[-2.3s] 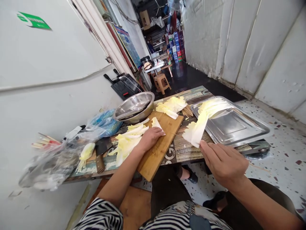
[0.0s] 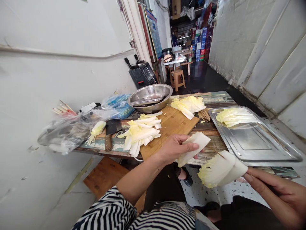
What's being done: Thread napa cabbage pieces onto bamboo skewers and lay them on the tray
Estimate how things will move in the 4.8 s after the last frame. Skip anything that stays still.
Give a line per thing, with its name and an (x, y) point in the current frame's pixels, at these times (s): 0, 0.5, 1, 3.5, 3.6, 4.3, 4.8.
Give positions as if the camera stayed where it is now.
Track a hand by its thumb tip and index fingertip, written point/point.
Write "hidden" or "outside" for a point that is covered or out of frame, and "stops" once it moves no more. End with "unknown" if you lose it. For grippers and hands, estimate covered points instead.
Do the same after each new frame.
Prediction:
bamboo skewer of cabbage pieces: hidden hidden (219, 172) (220, 157) (219, 160) (219, 163) (219, 164)
small white cabbage piece: (194, 147) (195, 152) (196, 151) (205, 147) (206, 151) (206, 154) (206, 155)
short white cabbage piece: hidden hidden hidden (191, 131) (194, 138) (194, 143) (195, 144)
left hand: (201, 147)/(201, 149) (203, 148)/(204, 157) (207, 149)/(207, 157) (193, 122)/(192, 126) (199, 129)/(196, 134) (201, 134)/(198, 140) (203, 135)/(200, 141)

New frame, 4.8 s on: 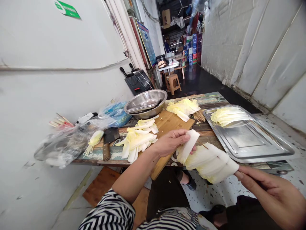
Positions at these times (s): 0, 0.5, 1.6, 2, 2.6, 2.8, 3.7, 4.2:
bamboo skewer of cabbage pieces: (214, 164) (215, 165) (214, 166) (214, 171) (211, 170) (209, 168) (198, 143) (224, 108)
short white cabbage piece: (188, 146) (187, 146) (188, 147) (188, 149) (192, 152) (191, 152) (188, 137) hidden
left hand: (194, 136)/(194, 142) (193, 137)/(194, 141) (196, 142)/(197, 143) (198, 145)/(195, 146) (200, 150)/(196, 151) (201, 150)/(199, 151) (191, 138)/(192, 139) (183, 144)/(184, 141)
right hand: (235, 175)/(226, 165) (238, 177)/(233, 170) (233, 176)/(226, 168) (238, 181)/(229, 171) (236, 182)/(226, 171) (232, 184)/(225, 171) (228, 155)/(227, 158) (244, 114)/(243, 119)

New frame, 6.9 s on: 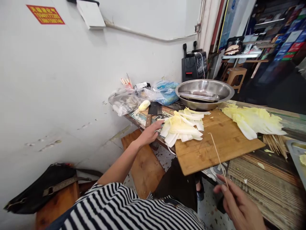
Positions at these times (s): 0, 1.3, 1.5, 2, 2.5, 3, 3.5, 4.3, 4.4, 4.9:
thin bamboo skewer: (219, 160) (216, 157) (232, 164) (250, 182) (271, 207) (286, 221) (287, 220) outside outside outside
long pale cabbage leaf: hidden hidden hidden (233, 178) (249, 205) (246, 202) (249, 200) (253, 204) (252, 205) (256, 210)
pile of cut cabbage leaves: (182, 126) (198, 119) (200, 120) (202, 125) stops
left hand: (155, 133)/(164, 121) (199, 128)/(203, 117) (199, 130)/(200, 126) (260, 179)/(240, 172) (283, 209)/(258, 199) (271, 196)/(256, 195) (278, 200)/(257, 196) (286, 210)/(265, 215) (282, 207)/(264, 213) (290, 220)/(273, 228)
right hand: (221, 189)/(217, 176) (220, 181)/(212, 170) (240, 199)/(231, 181) (278, 226)/(263, 201) outside/(277, 212) outside outside outside outside outside

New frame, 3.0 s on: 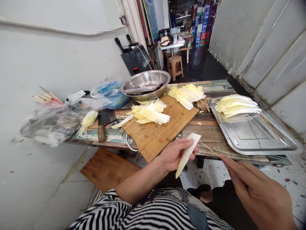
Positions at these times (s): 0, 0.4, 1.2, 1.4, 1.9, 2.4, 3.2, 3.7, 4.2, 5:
thin bamboo skewer: (209, 149) (210, 149) (213, 152) (213, 153) (214, 157) (209, 153) (212, 154) (212, 156) (210, 153) (207, 148)
long pale cabbage leaf: (188, 154) (187, 152) (190, 152) (189, 154) (190, 155) (188, 152) (188, 153) (192, 155) (180, 148) (184, 148)
left hand: (196, 140)/(194, 145) (196, 141)/(193, 145) (201, 144)/(198, 154) (198, 144)/(198, 154) (201, 149)/(202, 159) (198, 145)/(199, 155) (198, 148)/(198, 154) (205, 151)/(204, 158) (187, 134)/(188, 144) (193, 137)/(192, 147)
right hand: (230, 169)/(220, 155) (230, 169)/(219, 154) (232, 168)/(224, 158) (235, 172)/(225, 160) (236, 182)/(225, 165) (227, 169)/(217, 159) (233, 172)/(222, 161) (224, 168)/(215, 156) unknown

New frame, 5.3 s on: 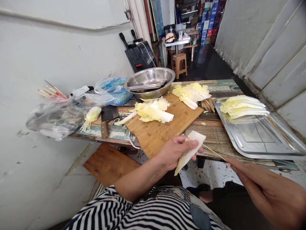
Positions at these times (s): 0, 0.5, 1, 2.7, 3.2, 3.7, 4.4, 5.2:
thin bamboo skewer: (213, 151) (214, 154) (215, 151) hidden (222, 158) (219, 155) (214, 150) (208, 142)
long pale cabbage leaf: (190, 151) (193, 154) (192, 154) (194, 154) (198, 157) (196, 155) (193, 153) (207, 157)
left hand: (201, 141)/(199, 150) (208, 149)/(205, 157) (200, 139)/(199, 146) (208, 146)/(203, 156) (213, 149)/(211, 159) (210, 147)/(210, 158) (205, 144)/(206, 155) (172, 126)/(177, 123)
right hand: (239, 173)/(224, 159) (233, 169)/(219, 160) (241, 177)/(227, 161) unknown

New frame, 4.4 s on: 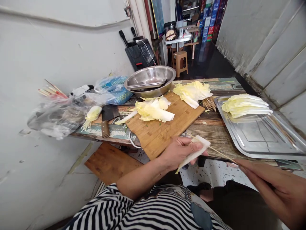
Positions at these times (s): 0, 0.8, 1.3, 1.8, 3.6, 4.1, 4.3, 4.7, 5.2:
thin bamboo skewer: (215, 150) (209, 141) (212, 137) (215, 134) hidden (217, 148) (217, 149) (218, 151) (217, 147)
long pale cabbage leaf: (194, 153) (208, 157) (214, 145) (203, 149) hidden (221, 165) (221, 166) (221, 171) (218, 165)
narrow cabbage strip: hidden hidden (170, 116) hidden (160, 121) stops
left hand: (207, 144)/(207, 155) (173, 125)/(178, 122) (167, 118)/(169, 117) unknown
right hand: (244, 174)/(231, 162) (232, 165)/(224, 159) (232, 158)/(223, 155) (230, 154)/(218, 151) unknown

